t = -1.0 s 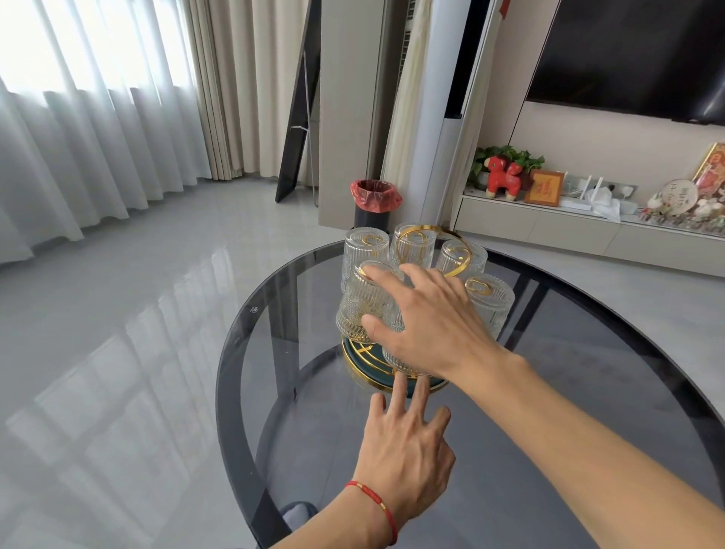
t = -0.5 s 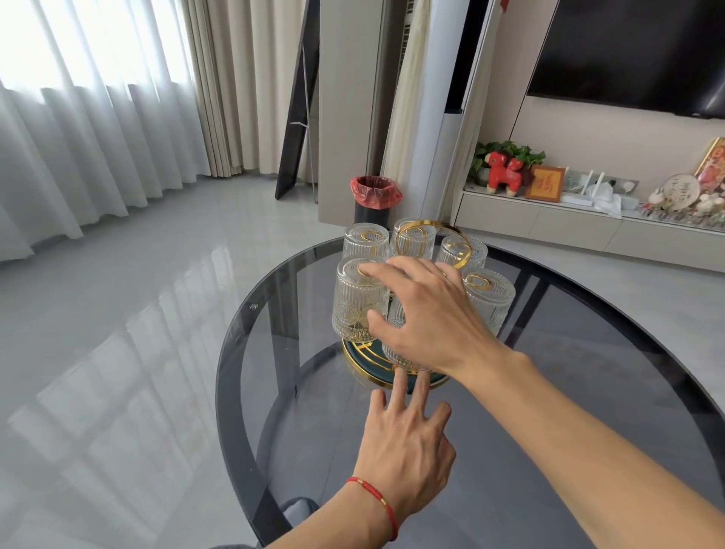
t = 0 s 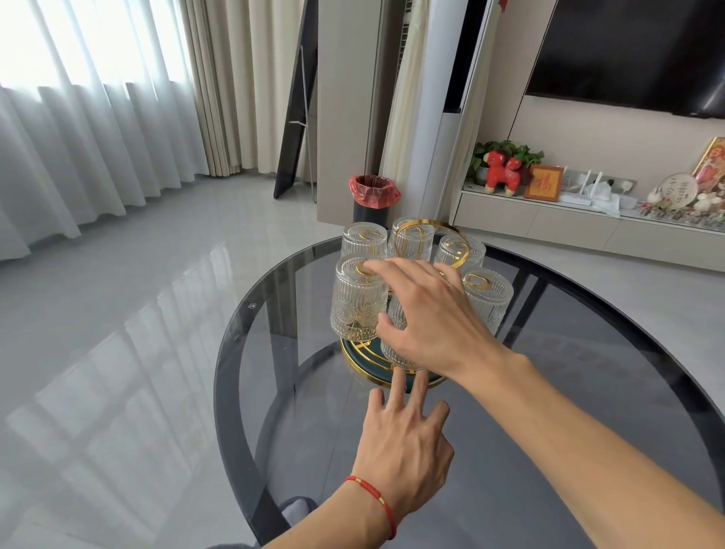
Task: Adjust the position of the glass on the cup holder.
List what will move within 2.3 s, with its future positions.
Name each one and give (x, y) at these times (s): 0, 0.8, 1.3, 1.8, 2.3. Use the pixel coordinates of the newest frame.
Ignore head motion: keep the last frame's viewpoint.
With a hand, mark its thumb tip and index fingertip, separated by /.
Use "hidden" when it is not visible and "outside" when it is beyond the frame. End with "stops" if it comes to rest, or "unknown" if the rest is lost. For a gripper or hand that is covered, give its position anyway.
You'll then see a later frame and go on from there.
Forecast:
right hand: (380, 315)/(368, 264) (389, 306)/(383, 258) (423, 333)/(412, 286) (432, 342)/(414, 288) (437, 340)/(416, 285)

